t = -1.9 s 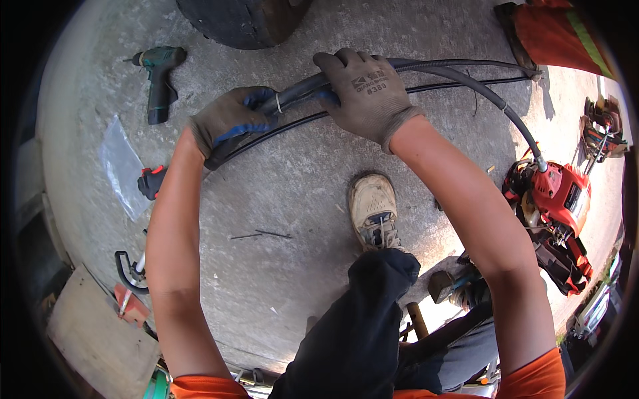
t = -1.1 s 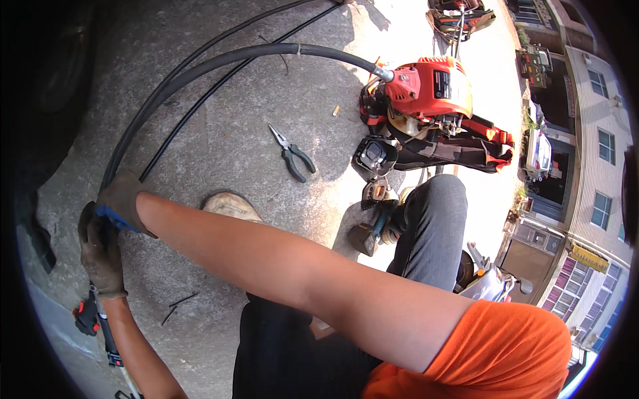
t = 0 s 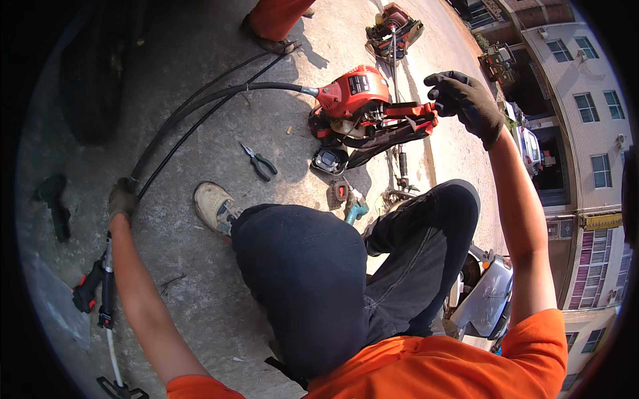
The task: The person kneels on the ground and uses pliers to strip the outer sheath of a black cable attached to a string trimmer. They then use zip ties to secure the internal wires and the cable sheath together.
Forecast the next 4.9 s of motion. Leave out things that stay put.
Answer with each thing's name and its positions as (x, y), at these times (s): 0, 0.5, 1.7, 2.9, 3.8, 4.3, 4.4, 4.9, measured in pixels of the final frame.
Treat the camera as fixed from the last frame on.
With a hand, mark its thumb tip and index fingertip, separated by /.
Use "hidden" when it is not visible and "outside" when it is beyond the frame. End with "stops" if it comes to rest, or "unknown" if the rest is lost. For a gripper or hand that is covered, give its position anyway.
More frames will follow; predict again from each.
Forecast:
string trimmer with flexible shaft: (152, 148) (139, 150) (137, 197) (129, 197) (136, 202) (138, 205) (136, 203) (142, 219)
black and red throttle handle with cable: (88, 289) (88, 289) (88, 289) (82, 300) (65, 290) (69, 293) (69, 293) (70, 288)
black corrugated cable: (185, 138) (175, 144) (207, 120) stops
left hand: (128, 189)/(125, 184) (122, 192)/(117, 190) (141, 211)/(139, 218) (136, 222)/(131, 224) (152, 220)/(144, 219) (138, 252)/(139, 257) (136, 259)/(137, 263) (157, 274)/(154, 272)
right hand: (434, 79)/(424, 85) (321, 105)/(321, 103) (149, 194)/(134, 190) (142, 188)/(132, 182) (147, 199)/(136, 190) (148, 200)/(138, 194) (145, 199)/(136, 193) (150, 222)/(137, 218)

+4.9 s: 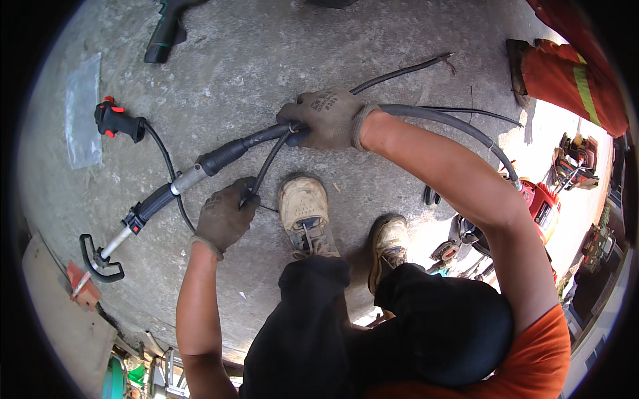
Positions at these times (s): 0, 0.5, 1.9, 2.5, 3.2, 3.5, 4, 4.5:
left hand: (254, 197)/(250, 186) (284, 145)/(279, 145) (287, 137)/(275, 137) (281, 139)/(269, 134) (185, 227)/(189, 234) (183, 266)/(186, 268) (291, 140)/(279, 132) (232, 183)/(245, 181)
right hand: (299, 142)/(283, 119) (305, 137)/(294, 116) (313, 126)/(306, 117) (299, 136)/(287, 121) (305, 132)/(294, 112) (303, 137)/(291, 119) (306, 131)/(293, 114) (303, 130)/(293, 110)

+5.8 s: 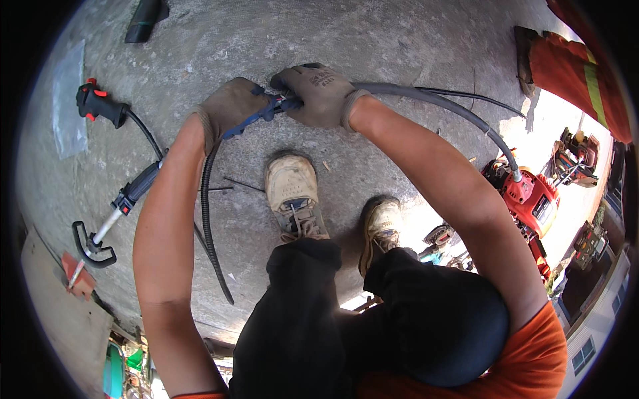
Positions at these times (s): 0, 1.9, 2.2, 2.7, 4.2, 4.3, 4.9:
string trimmer with flexible shaft: (285, 103) (272, 91) (287, 87) (293, 92) (320, 97) stops
black and red throttle handle with cable: (101, 105) (86, 103) (86, 103) (58, 114) (419, 75) (456, 97) outside
left hand: (269, 106)/(262, 112) (223, 149)/(213, 138) (187, 101)/(207, 75) unknown
right hand: (289, 103)/(280, 80) (305, 96)/(300, 75) (315, 99)/(309, 78) (326, 103)/(315, 83) (389, 139)/(388, 125) (404, 149)/(402, 130) (361, 208)/(388, 73)

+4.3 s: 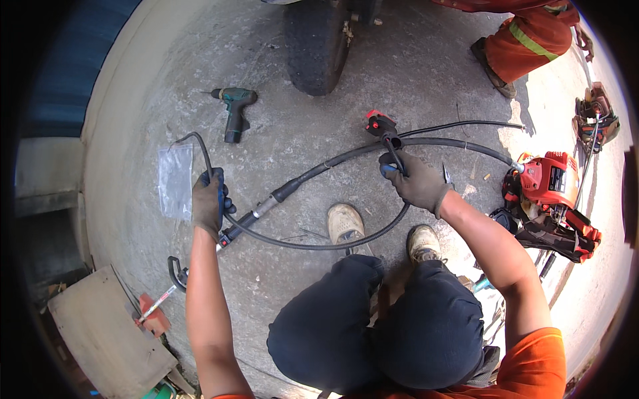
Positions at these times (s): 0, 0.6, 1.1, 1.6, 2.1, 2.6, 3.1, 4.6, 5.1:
black and red throttle handle with cable: (383, 130) (257, 263) (191, 294) (297, 225) (300, 204) (308, 158) (340, 188) (331, 213) (415, 132)
left hand: (219, 171)/(223, 172) (296, 185)/(302, 156) (207, 210)/(214, 193) (315, 92)/(316, 100) (332, 88)/(324, 93) (225, 22)/(233, 39) (308, 50)/(328, 56) (380, 144)/(372, 136) (407, 56)/(413, 60)
right hand: (387, 174)/(389, 166) (322, 166)/(317, 132) (410, 91)/(404, 76) (512, 39)/(469, 55) (478, 53)/(446, 62) (401, 165)/(398, 151) (483, 93)/(474, 83) (450, 145)/(443, 144) (454, 198)/(446, 202)

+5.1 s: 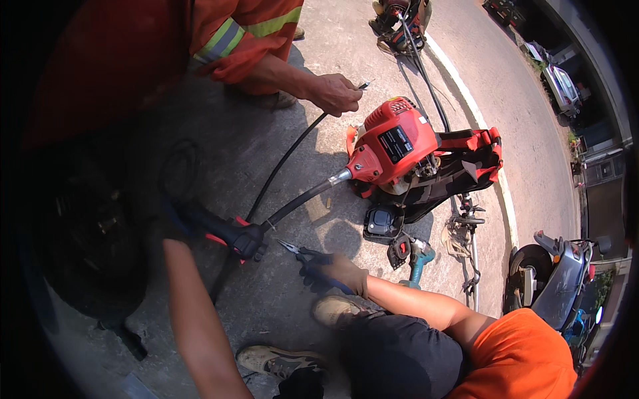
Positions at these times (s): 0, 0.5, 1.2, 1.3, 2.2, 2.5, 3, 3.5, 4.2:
string trimmer with flexible shaft: (280, 214) (280, 214) (205, 311) (206, 312) (213, 298) (209, 306) stops
black and red throttle handle with cable: (230, 233) (213, 196) stops
black corrugated cable: (270, 182) (270, 182) (270, 182) (270, 182) (221, 314) (221, 318) (175, 373) (127, 325) (131, 267)
left hand: (161, 182)/(173, 173) (188, 244)/(194, 243) (206, 368)/(204, 363) (209, 363)/(204, 359) (206, 335)/(197, 325) (238, 350)/(220, 332) outside (138, 385)/(129, 379) (197, 342)/(195, 335)
right hand: (306, 266)/(304, 272) (305, 284)/(305, 288) (276, 279)/(283, 267) (266, 284)/(270, 270) (248, 290)/(246, 285) (241, 330)/(236, 324) (248, 263)/(238, 246) (242, 312)/(243, 295) (306, 269)/(300, 251)

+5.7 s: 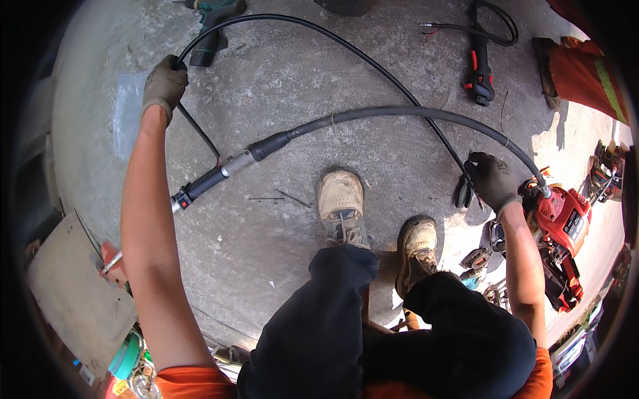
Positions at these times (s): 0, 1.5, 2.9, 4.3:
black corrugated cable: (305, 23) (478, 82) (463, 120) (194, 72)
left hand: (183, 71)/(183, 68) (526, 266)/(580, 224) (319, 114)/(317, 97) (284, 127)/(287, 124)
right hand: (470, 163)/(476, 152) (560, 265)/(565, 249) unknown

